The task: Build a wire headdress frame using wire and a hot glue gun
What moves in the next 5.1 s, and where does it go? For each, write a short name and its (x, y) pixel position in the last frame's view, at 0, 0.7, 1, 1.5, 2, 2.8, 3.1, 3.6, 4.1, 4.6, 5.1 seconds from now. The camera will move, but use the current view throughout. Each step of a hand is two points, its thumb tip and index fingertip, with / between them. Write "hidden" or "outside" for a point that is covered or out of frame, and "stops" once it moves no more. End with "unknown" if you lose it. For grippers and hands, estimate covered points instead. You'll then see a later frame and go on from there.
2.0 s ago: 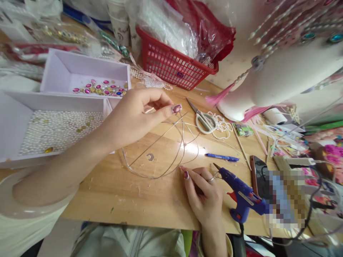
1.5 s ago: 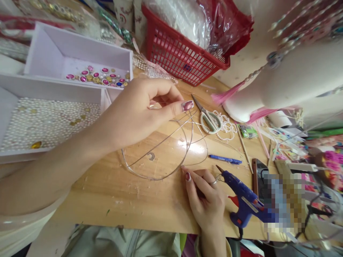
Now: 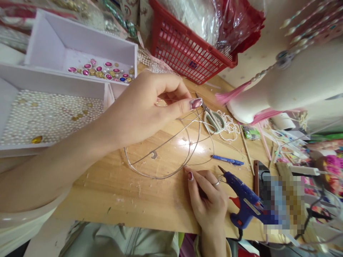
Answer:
domed silver wire frame: (166, 143) (166, 143) (166, 143) (166, 144) (163, 145) (162, 146) (163, 146) (163, 150) (163, 147) stops
left hand: (194, 103)/(191, 110) (196, 102)/(192, 110) (195, 103)/(192, 111) (193, 100)/(190, 106) (196, 103)/(189, 107) (197, 102)/(187, 107) (197, 103)/(190, 105) (208, 123)/(204, 105) (203, 123)/(208, 114) (200, 121)/(210, 114) (208, 107)/(206, 113)
right hand: (191, 177)/(184, 169) (191, 175)/(184, 170) (192, 175)/(184, 169) (196, 176)/(189, 172) (202, 145)/(197, 138) (203, 146)/(195, 140) (202, 146)/(194, 141) (200, 145)/(192, 141) stops

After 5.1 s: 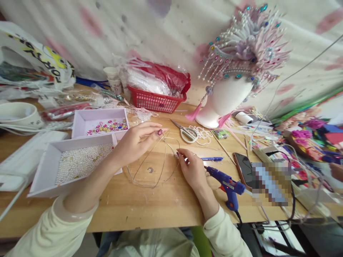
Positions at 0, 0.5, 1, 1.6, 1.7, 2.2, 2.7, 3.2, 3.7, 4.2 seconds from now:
left hand: (163, 132)/(168, 133) (153, 130)/(162, 127) (155, 140)/(163, 135) (155, 139)/(163, 137) (155, 139)/(163, 137) (156, 139)/(163, 137) (155, 136)/(162, 137) stops
right hand: (180, 154)/(176, 151) (180, 156)/(176, 151) (175, 156)/(176, 153) stops

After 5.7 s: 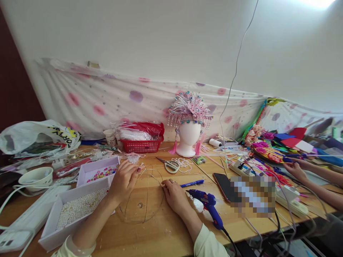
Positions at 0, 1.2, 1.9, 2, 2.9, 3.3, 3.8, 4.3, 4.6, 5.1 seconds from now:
domed silver wire frame: (143, 196) (143, 193) (147, 187) (148, 187) (148, 186) (148, 186) (149, 183) (145, 187) stops
left hand: (138, 169)/(145, 170) (138, 163)/(142, 160) (155, 165)/(154, 169) (154, 167)/(154, 171) unknown
right hand: (161, 188)/(162, 185) (179, 178)/(177, 169) (176, 192)/(172, 187) (176, 194)/(172, 188) (176, 195)/(170, 193) (176, 195)/(170, 194) (173, 197)/(169, 197) (192, 208)/(187, 201) (191, 219)/(185, 211) (188, 213)/(183, 207)

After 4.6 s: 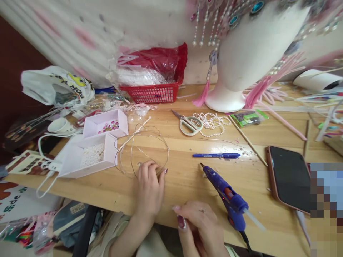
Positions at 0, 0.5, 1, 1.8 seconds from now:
left hand: (162, 170)/(161, 168) (164, 166)/(163, 172) (164, 166)/(163, 172) (163, 169)/(154, 158)
right hand: (183, 218)/(174, 210) (180, 212)/(170, 205) stops

